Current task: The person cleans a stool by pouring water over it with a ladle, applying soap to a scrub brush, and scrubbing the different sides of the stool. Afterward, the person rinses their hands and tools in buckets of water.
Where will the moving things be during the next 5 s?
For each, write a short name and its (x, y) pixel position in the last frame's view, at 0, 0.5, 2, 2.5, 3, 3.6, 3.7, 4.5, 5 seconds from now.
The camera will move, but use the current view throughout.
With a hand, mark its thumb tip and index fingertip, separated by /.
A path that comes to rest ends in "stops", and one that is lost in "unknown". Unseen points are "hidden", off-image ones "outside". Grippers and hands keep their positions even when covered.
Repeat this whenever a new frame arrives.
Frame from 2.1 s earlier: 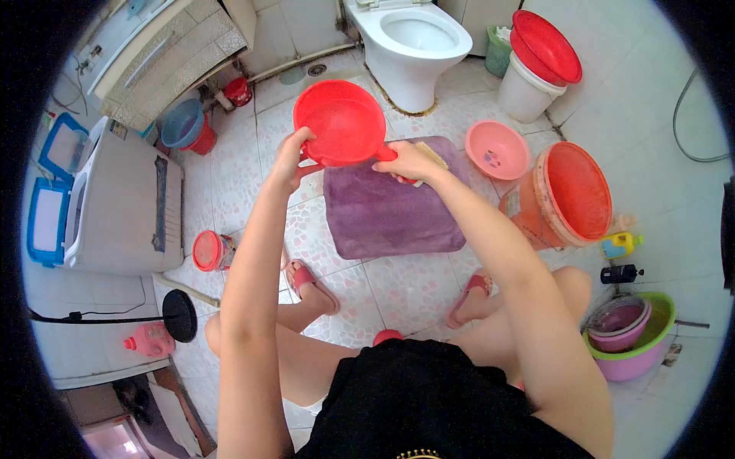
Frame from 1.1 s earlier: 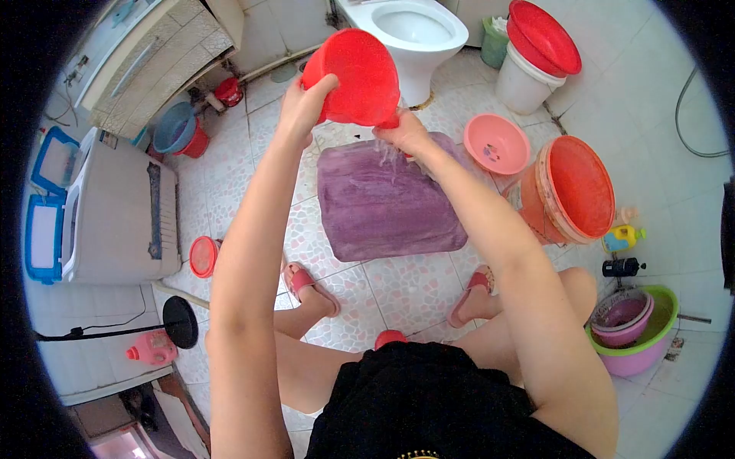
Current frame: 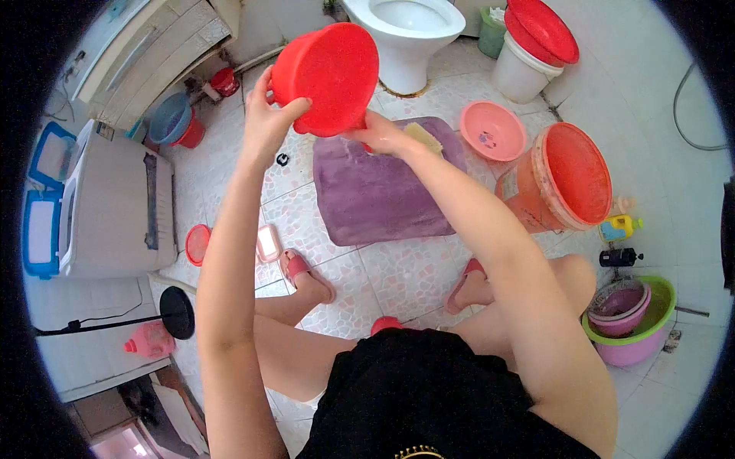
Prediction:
red plastic water ladle: (328, 79) (320, 78) (563, 175) (563, 175) hidden hidden hidden hidden hidden
purple upholstered stool: (381, 188) (381, 188) (393, 178) (388, 177) (383, 159) (387, 157) (385, 159) (381, 163) (388, 156)
long-handled scrub brush: (427, 141) (427, 141) (427, 141) (427, 140) (403, 114) (329, 151) (312, 164) (394, 128) (332, 164)
left hand: (304, 100)/(276, 68) (296, 124)/(259, 63) (390, 208)/(373, 162) (390, 204)/(367, 163) (367, 170)/(343, 150) (317, 172)/(314, 165) (316, 172)/(315, 166) (322, 172)/(310, 156) (323, 172)/(310, 156)
right hand: (338, 135)/(335, 115) (330, 113)/(337, 101) (487, 163)/(489, 156) (439, 160)/(445, 146) (425, 130)/(435, 127) (366, 175)/(374, 156) (344, 189)/(351, 168) (419, 153)/(428, 139) (343, 192)/(351, 171)

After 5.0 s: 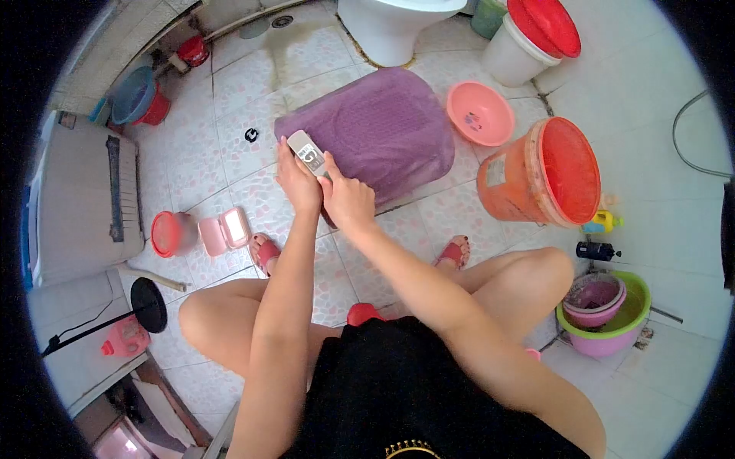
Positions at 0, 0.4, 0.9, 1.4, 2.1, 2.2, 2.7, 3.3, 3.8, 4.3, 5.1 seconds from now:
purple upholstered stool: (370, 138) (362, 146) (369, 145) (373, 139) (342, 128) (342, 127) (353, 126) (367, 134) (367, 145) stops
long-handled scrub brush: (312, 160) (409, 121) (463, 126) (457, 137) (396, 208) (391, 210) (398, 218) (400, 245) (399, 255) (306, 243) (253, 217)
left hand: (297, 155)/(282, 137) (300, 157)/(279, 147) (315, 168)/(298, 168) (317, 169)/(294, 165) (354, 94)/(334, 69) (365, 92)/(349, 67) (408, 142)/(405, 108) (415, 191)/(422, 158) (293, 221)/(299, 189) (202, 232)/(204, 214) (246, 238)/(219, 234)
right hand: (320, 180)/(329, 155) (421, 136)/(424, 119) (454, 139)/(461, 136) (444, 140)/(444, 154) (408, 174)/(393, 195) (403, 179)/(390, 198) (393, 203)/(389, 212) (392, 238)/(382, 242) (388, 257)/(376, 264) (298, 248)/(295, 265) (262, 223)/(261, 210)

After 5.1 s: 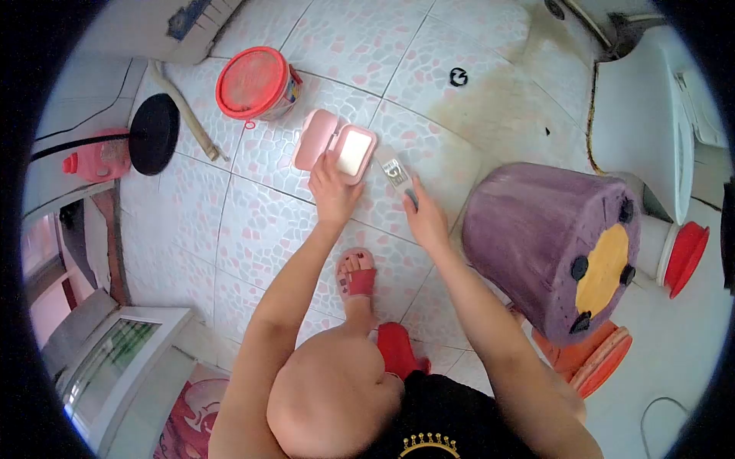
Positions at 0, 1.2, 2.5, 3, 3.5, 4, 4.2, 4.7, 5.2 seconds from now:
long-handled scrub brush: (401, 181) (370, 141) (356, 171) (366, 160) (378, 152) (358, 185) (367, 185) (403, 193) (432, 200)
left hand: (361, 185)/(333, 152) (358, 181)/(329, 148) (356, 182)/(329, 148) (360, 180)/(329, 148) (360, 182)/(328, 150) (353, 183)/(329, 150) (353, 180)/(331, 149) (366, 158)/(360, 126) (369, 165)/(382, 133)
right hand: (406, 200)/(413, 181) (386, 155)/(378, 132) (373, 190)/(366, 165) (388, 172)/(374, 150) (394, 175)/(389, 149) (372, 206)/(370, 183) (377, 203)/(378, 179) (409, 211)/(413, 191) (446, 223)/(428, 204)

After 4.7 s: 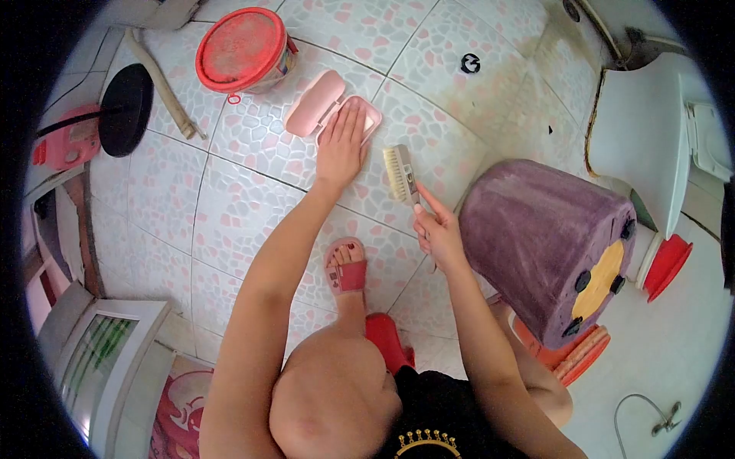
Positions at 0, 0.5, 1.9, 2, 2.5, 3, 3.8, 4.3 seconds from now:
purple upholstered stool: (547, 246) (547, 246) (565, 245) stops
long-handled scrub brush: (408, 187) (450, 205) (596, 285) (617, 268) (611, 274) (632, 235) (623, 256) (612, 261)
left hand: (365, 143)/(362, 107) (373, 154)/(394, 120) (574, 272)/(578, 237) (574, 272)/(579, 239) (572, 272)/(579, 240) (572, 272)/(579, 239) (571, 271)/(575, 238) (570, 271)/(574, 235)
right hand: (414, 208)/(418, 186) (463, 232)/(444, 209) (590, 304)/(605, 283) (610, 286)/(625, 267) (600, 295)/(616, 273) (624, 251)/(637, 232) (620, 277)/(631, 253) (604, 283)/(618, 260)

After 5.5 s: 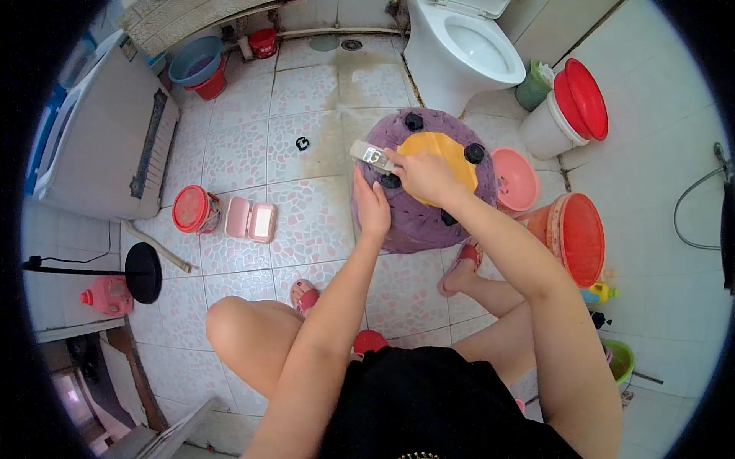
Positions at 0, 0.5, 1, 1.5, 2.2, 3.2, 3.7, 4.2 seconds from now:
long-handled scrub brush: (379, 160) (408, 124) (379, 157) (402, 132) (418, 178) (377, 174) (415, 221) (373, 161)
left hand: (376, 182)/(357, 166) (386, 191)/(366, 174) (384, 191)/(363, 175) (384, 188)/(362, 172) (383, 188)/(362, 171) (380, 187)/(362, 169) (361, 176)/(371, 166) (356, 176)/(368, 161)
right hand: (398, 173)/(388, 155) (425, 132)/(418, 118) (396, 165)/(387, 149) (421, 141)/(413, 123) (434, 200)/(430, 177) (389, 197)/(392, 172) (430, 247)/(429, 219) (382, 184)/(385, 161)

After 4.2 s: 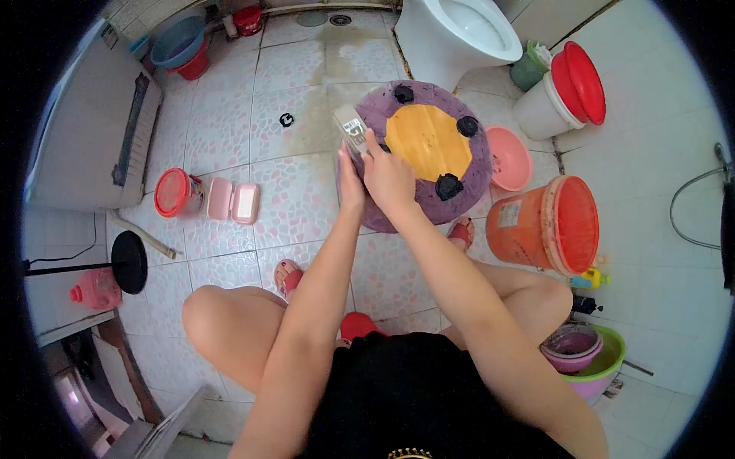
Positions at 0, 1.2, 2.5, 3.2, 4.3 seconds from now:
long-handled scrub brush: (356, 134) (343, 149) (344, 149) (364, 191) (359, 201)
left hand: (339, 151)/(352, 135) (321, 154)/(344, 136) (326, 152)/(347, 138) (369, 171)/(335, 162) (363, 170)/(338, 158)
right hand: (366, 159)/(369, 134) (359, 175)/(357, 144) (356, 173)/(357, 143) (389, 169)/(399, 141) (389, 166)/(398, 141)

